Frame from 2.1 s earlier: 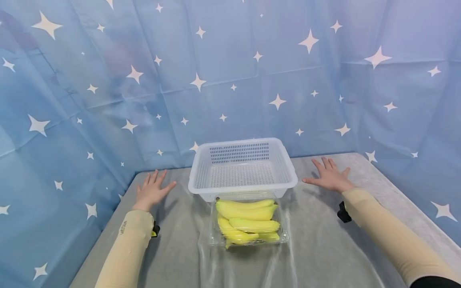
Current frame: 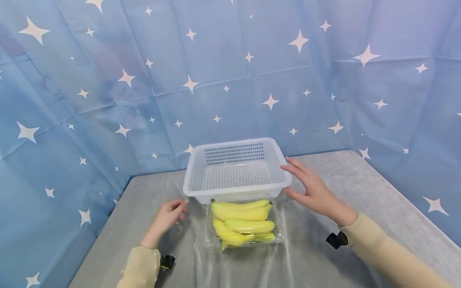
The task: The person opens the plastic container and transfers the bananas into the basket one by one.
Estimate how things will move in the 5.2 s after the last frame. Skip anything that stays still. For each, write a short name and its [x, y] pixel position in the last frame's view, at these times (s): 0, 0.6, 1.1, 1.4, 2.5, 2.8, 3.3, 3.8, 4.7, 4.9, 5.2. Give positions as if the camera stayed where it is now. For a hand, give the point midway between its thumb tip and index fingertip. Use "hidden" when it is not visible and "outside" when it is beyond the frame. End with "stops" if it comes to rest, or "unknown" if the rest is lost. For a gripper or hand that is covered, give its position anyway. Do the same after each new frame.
left hand: [194, 203] [210, 210] [214, 208] stops
right hand: [289, 179] [260, 204] [241, 222] [233, 227] [228, 231] unknown

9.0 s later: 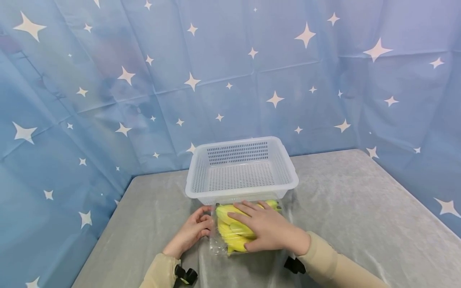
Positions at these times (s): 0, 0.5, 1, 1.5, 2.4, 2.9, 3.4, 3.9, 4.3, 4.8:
left hand: [219, 216] [219, 216] [219, 216] [219, 217] [219, 220] [221, 221] [221, 223] stops
right hand: [241, 230] [247, 227] [254, 224] [253, 219] [264, 202] [270, 197] [272, 195] [275, 192] [277, 188] [282, 186]

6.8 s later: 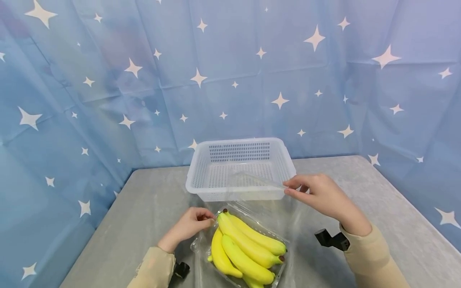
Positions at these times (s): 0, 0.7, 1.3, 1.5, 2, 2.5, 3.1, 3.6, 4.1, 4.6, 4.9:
left hand: [220, 223] [218, 221] [217, 220] [216, 219] [218, 215] [220, 212] [220, 210] [199, 209] [194, 226] [196, 218] [198, 212]
right hand: [290, 190] [294, 196] [296, 199] [297, 200] [304, 207] [309, 214] [309, 217] [308, 216] [307, 215] [310, 222] [308, 225]

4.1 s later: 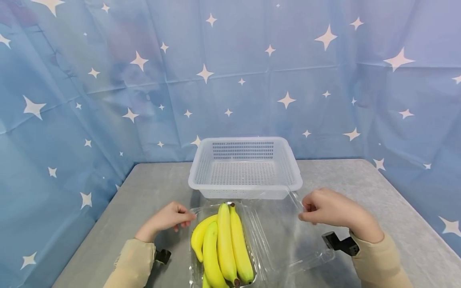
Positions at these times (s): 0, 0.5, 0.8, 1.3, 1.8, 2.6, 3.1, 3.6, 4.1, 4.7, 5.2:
left hand: [196, 223] [199, 215] [201, 209] [203, 207] [203, 208] [204, 207] [204, 205] [204, 205] [205, 205] [204, 210] [203, 211]
right hand: [312, 218] [315, 225] [313, 227] [315, 231] [318, 238] [318, 243] [316, 240] [313, 243] [313, 244] [301, 235] [264, 234]

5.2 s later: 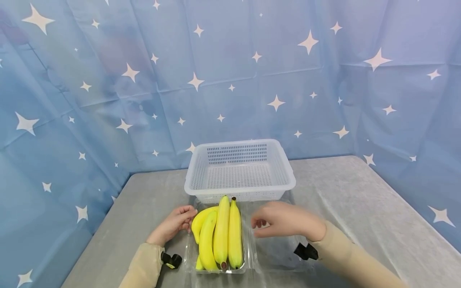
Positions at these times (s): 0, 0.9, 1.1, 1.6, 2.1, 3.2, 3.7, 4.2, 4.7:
right hand: [260, 234] [229, 245] [229, 247] [225, 248] [226, 246] [225, 247] [224, 248] [223, 251] [222, 255]

